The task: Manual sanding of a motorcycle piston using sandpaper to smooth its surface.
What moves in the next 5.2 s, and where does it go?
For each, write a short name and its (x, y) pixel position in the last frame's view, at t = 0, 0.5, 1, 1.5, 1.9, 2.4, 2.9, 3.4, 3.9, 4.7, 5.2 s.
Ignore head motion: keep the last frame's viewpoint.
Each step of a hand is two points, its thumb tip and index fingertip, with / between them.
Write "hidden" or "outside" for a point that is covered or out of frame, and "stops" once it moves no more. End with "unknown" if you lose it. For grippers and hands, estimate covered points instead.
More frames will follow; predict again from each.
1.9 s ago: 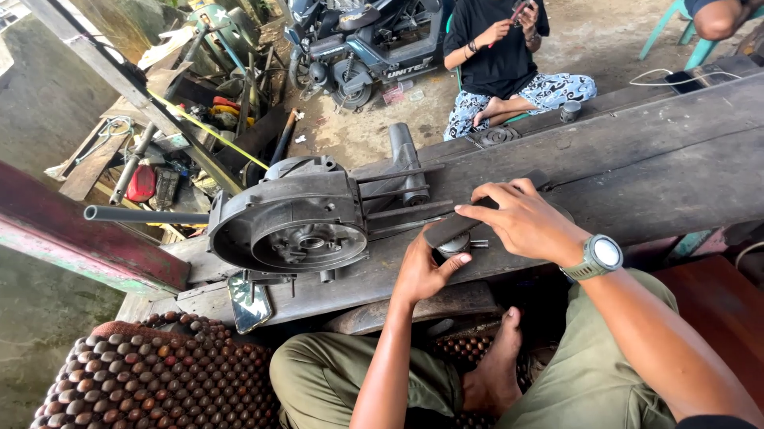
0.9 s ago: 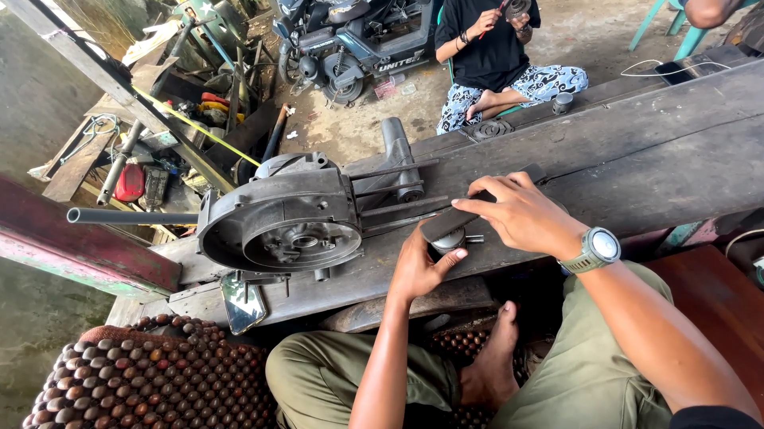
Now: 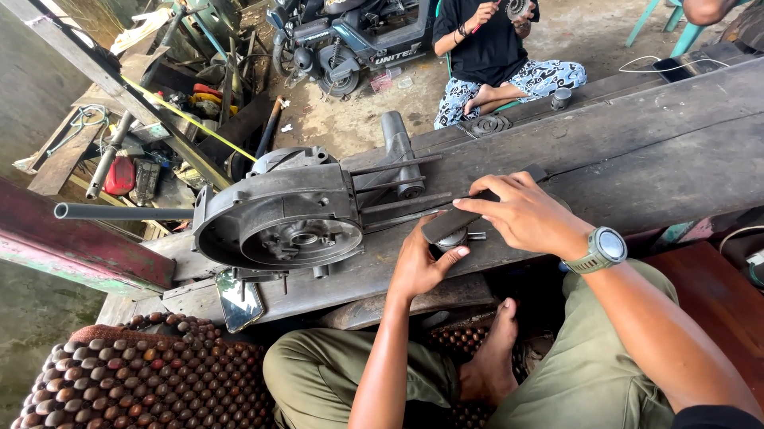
silver metal piston: (450, 237) (450, 236) (444, 234) (438, 231) (442, 231) (438, 236) stops
flat dark sanding strip: (477, 204) (482, 203) (475, 204) (464, 207) (462, 208) (462, 210) (460, 215) (459, 218) (465, 211) stops
left hand: (470, 251)/(447, 215) (470, 248)/(447, 212) (466, 245)/(449, 210) (452, 243)/(446, 210) (454, 243)/(448, 210) (448, 252)/(430, 215) (440, 263)/(420, 223) (445, 259)/(430, 217) (446, 260)/(432, 219) stops
right hand: (486, 214)/(462, 209) (489, 213)/(465, 206) (485, 213)/(457, 209) (487, 206)/(446, 208) (483, 205)/(443, 206) (478, 215)/(443, 212) (475, 222)/(451, 216) (467, 229)/(440, 210) (472, 222)/(448, 204) (468, 220)/(448, 212) (466, 220)/(447, 216)

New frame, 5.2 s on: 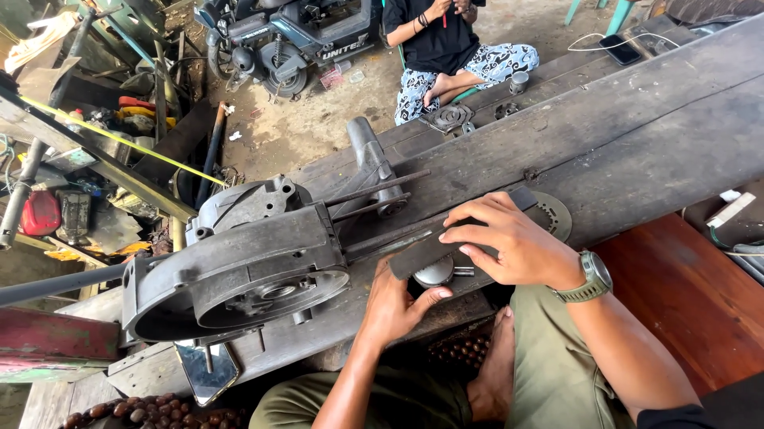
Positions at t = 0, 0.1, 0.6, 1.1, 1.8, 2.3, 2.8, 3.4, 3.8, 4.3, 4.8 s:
flat dark sanding strip: (460, 234) (460, 232) (457, 239) (462, 237) (459, 242) (453, 249) (458, 241) stops
right hand: (465, 245)/(443, 243) (464, 244)/(443, 243) (462, 250)/(437, 248) (467, 251)/(442, 248) (463, 258)/(438, 252) (455, 263)/(433, 261) (459, 252)/(437, 250) stops

